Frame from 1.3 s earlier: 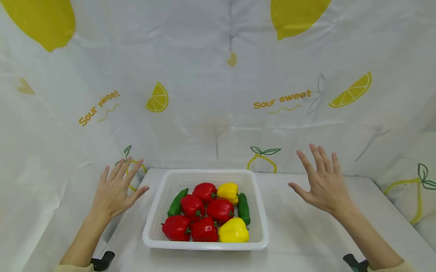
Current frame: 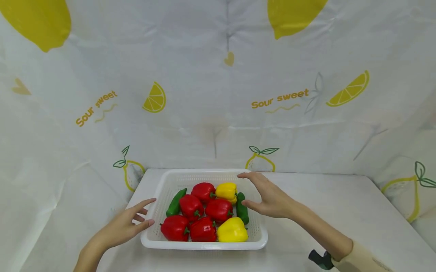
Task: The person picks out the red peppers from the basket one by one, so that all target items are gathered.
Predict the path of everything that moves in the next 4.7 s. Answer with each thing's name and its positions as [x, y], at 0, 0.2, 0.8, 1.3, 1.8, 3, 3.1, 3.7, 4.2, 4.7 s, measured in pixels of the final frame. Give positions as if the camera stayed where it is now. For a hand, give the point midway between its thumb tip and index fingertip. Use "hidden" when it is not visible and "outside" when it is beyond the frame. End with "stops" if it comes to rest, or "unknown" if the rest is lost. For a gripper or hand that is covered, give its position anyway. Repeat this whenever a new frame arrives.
red bell pepper: [219, 210] [219, 210] [219, 210] [218, 211] [218, 209] [232, 193] [235, 193] [248, 190] [263, 184] [276, 183]
right hand: [246, 190] [237, 194] [219, 206] [221, 214] [221, 213] [236, 193] [238, 193] [251, 191] [266, 184] [279, 184]

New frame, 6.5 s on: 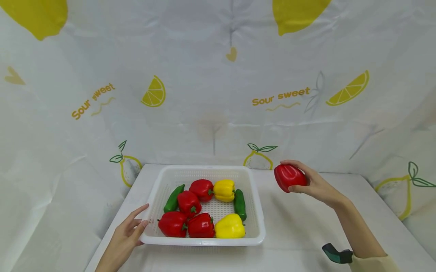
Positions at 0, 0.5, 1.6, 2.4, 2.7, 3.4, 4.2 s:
right hand: [291, 178] [291, 179] [295, 175] [294, 175] [296, 172] [298, 170] [300, 169]

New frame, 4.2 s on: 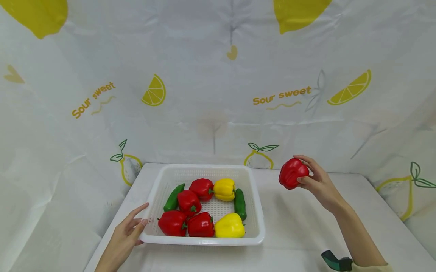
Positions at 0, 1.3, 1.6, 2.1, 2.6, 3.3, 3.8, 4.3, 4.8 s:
red bell pepper: [294, 173] [298, 174] [296, 176] [290, 178] [287, 180] stops
right hand: [300, 169] [297, 174] [296, 176] [291, 179] [288, 180] [291, 174] [277, 168] [250, 167] [227, 172]

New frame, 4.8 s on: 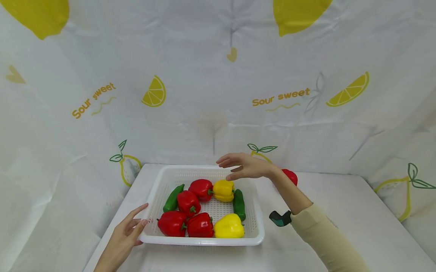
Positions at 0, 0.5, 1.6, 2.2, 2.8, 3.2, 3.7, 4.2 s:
red bell pepper: [200, 190] [200, 190] [200, 190] [200, 190] [200, 188] [202, 181] [211, 175] [224, 175]
right hand: [227, 172] [213, 175] [203, 187] [203, 189] [204, 186] [206, 179] [215, 171] [228, 170]

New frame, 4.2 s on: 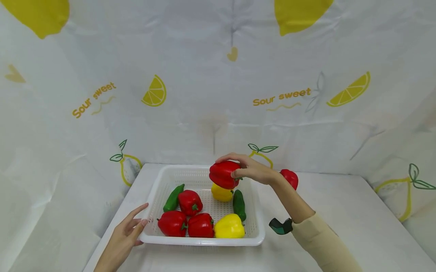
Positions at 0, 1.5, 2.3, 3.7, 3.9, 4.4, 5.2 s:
red bell pepper: [225, 175] [261, 170] [277, 175] [288, 173] [288, 173] [294, 176] [307, 174]
right hand: [229, 170] [266, 170] [283, 173] [295, 169] [292, 171] [293, 177] [309, 175]

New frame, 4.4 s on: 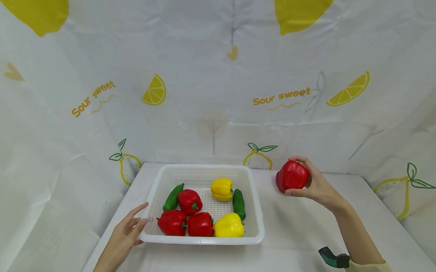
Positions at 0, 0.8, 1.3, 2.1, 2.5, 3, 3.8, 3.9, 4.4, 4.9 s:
red bell pepper: [294, 175] [307, 174] [310, 178] [308, 183] stops
right hand: [293, 176] [309, 174] [313, 176] [310, 181] [309, 181] [310, 180] [312, 167] [309, 166] [288, 161] [264, 162]

